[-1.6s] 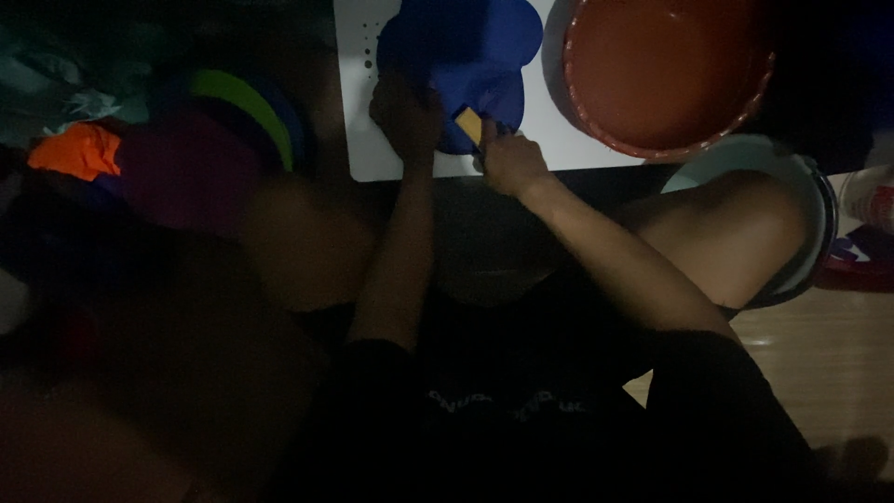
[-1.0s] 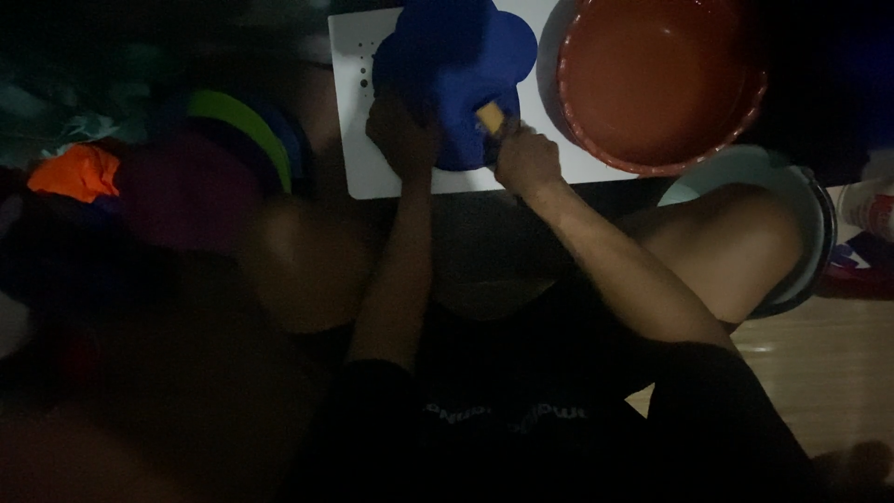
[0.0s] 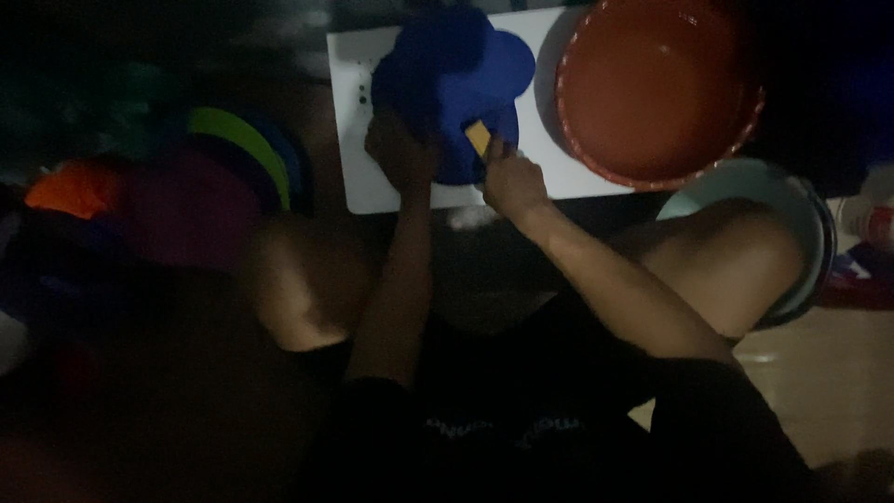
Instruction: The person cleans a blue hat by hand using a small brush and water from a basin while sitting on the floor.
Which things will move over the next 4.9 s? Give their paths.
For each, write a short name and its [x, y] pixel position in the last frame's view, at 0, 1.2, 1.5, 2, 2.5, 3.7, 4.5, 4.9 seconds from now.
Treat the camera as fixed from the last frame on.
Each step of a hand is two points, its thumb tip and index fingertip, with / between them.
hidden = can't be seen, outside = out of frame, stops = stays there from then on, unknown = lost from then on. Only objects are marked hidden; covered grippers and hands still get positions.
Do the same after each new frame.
small yellow scrub brush: [482, 141] [468, 162] stops
right hand: [494, 175]/[500, 141] [484, 202]/[483, 161] [482, 200]/[484, 156] [482, 194]/[483, 155] [487, 200]/[483, 156] [487, 194]/[485, 154] [477, 194]/[479, 155] [481, 206]/[479, 153]

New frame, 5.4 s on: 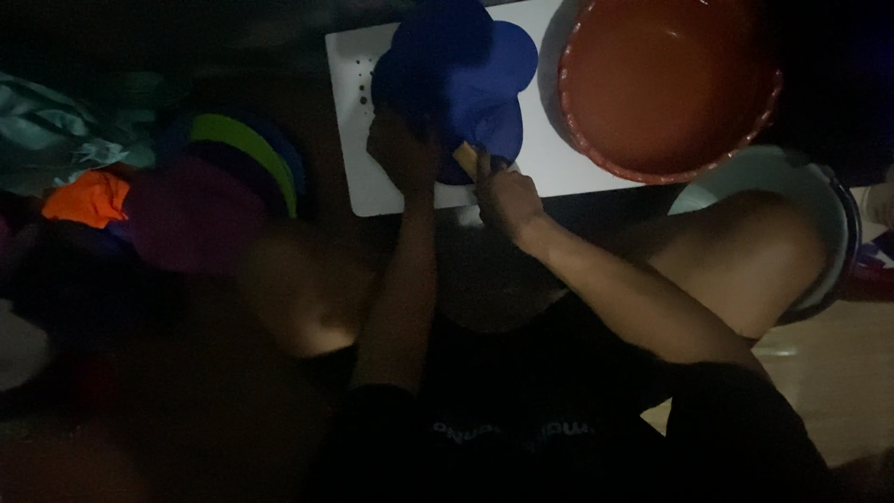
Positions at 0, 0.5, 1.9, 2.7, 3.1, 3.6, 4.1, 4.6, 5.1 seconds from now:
small yellow scrub brush: [469, 162] [468, 164] [465, 169] [476, 156] [496, 141] [487, 147] [483, 150] [492, 142] [501, 133]
left hand: [430, 113]/[395, 101] [430, 120]/[390, 107] [427, 121]/[392, 113] [425, 126]/[392, 118] [427, 126]/[384, 119] [424, 122]/[392, 115] stops
right hand: [490, 200]/[484, 160] [485, 201]/[484, 158] [488, 198]/[481, 165] [488, 190]/[496, 187] [492, 177]/[516, 162] [492, 183]/[510, 151] [487, 187]/[502, 151] [494, 172]/[513, 163] [502, 175]/[521, 148]

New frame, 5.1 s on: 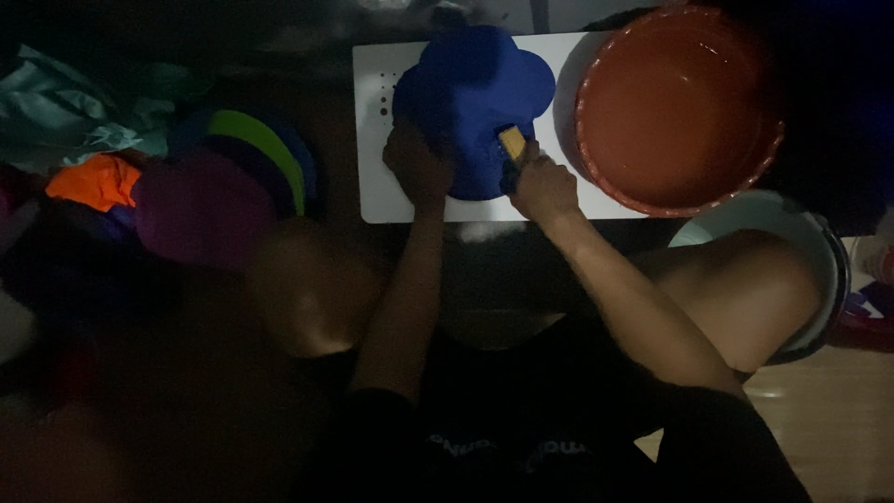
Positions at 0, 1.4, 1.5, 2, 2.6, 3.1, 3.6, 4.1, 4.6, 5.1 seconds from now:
small yellow scrub brush: [515, 145] [503, 157] [485, 178] [483, 180] [502, 158] [510, 155] [519, 150] [527, 145] [524, 147] [529, 141]
right hand: [513, 186]/[533, 162] [512, 198]/[525, 162] [496, 214]/[501, 176] [490, 211]/[501, 188] [505, 186]/[523, 164] [511, 188]/[528, 175] [519, 182]/[537, 175] [524, 184]/[546, 151] [520, 179]/[536, 177] [522, 183]/[549, 147]

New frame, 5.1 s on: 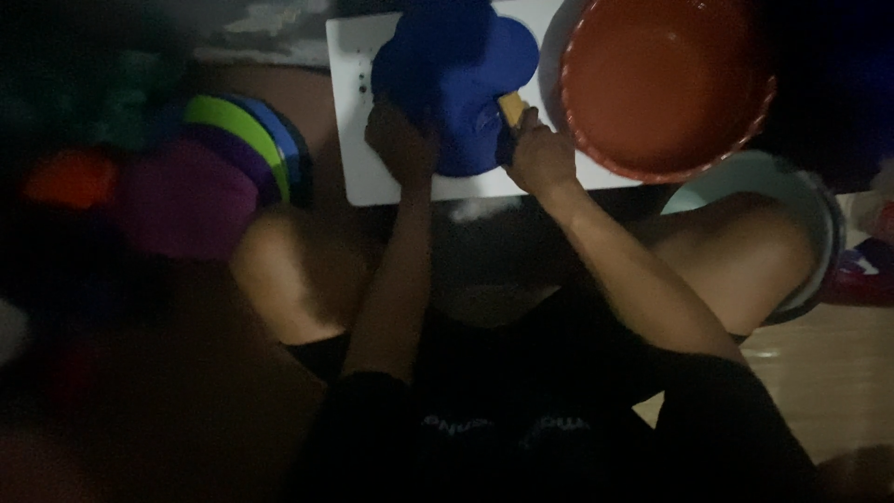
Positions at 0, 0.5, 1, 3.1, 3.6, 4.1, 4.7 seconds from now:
small yellow scrub brush: [513, 112] [500, 118] [490, 130] hidden [656, 35] [643, 39] [631, 43]
left hand: [426, 111]/[386, 98] [426, 105]/[387, 93] [436, 110]/[392, 92] [439, 116]/[401, 103] [443, 112]/[396, 99] stops
right hand: [507, 156]/[533, 117] [497, 166]/[523, 119] [502, 173]/[510, 168] unknown

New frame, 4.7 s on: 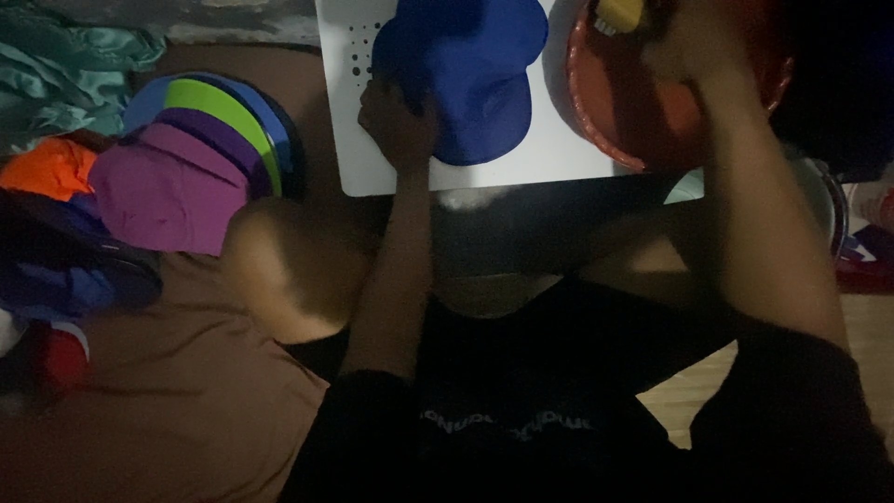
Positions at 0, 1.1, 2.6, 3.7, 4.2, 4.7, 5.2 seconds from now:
small yellow scrub brush: [624, 13] [482, 117] [520, 78] [498, 86] [497, 86] [501, 76] [481, 87]
right hand: [657, 53]/[659, 20] [499, 149]/[504, 124] [510, 118]/[532, 71] [502, 124]/[516, 75] [505, 123]/[514, 73] [510, 112]/[519, 65] [497, 126]/[496, 90]

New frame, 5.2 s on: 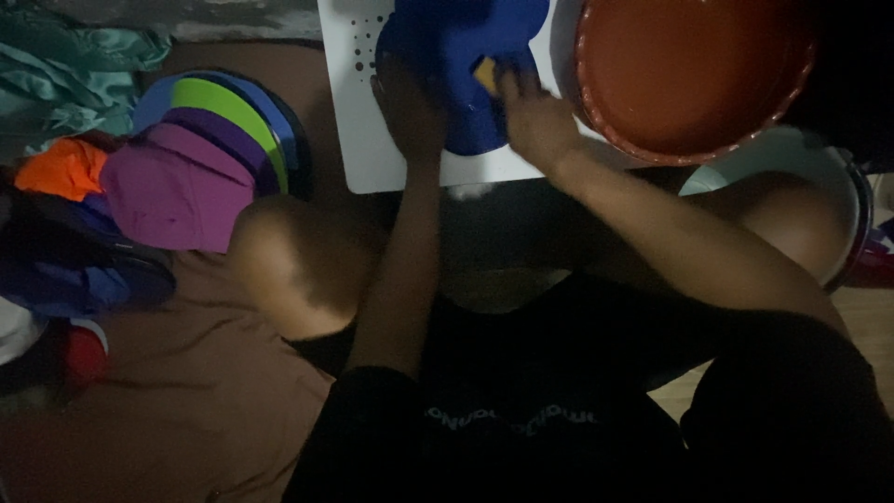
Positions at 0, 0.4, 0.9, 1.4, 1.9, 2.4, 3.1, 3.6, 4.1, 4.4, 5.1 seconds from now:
small yellow scrub brush: [490, 78] [501, 64] [486, 74] [508, 82] [513, 88] [527, 72] [493, 121] [485, 120] [493, 113] [524, 71] [530, 54]
left hand: [446, 80]/[390, 58] [451, 79]/[392, 54] [434, 72]/[391, 55] [446, 78]/[387, 53] [426, 75]/[388, 54] [432, 74]/[388, 55] [434, 77]/[388, 55] [437, 78]/[387, 60] [436, 75]/[386, 55] [428, 77]/[389, 57] [428, 75]/[392, 56]
right hand: [507, 119]/[506, 81] [522, 105]/[512, 67] [510, 117]/[500, 70] [517, 120]/[528, 73] [508, 127]/[534, 75] [510, 127]/[540, 66] [510, 166]/[512, 100] [503, 162]/[506, 97] [502, 158]/[512, 97] [507, 131]/[531, 59] [517, 112]/[543, 47]

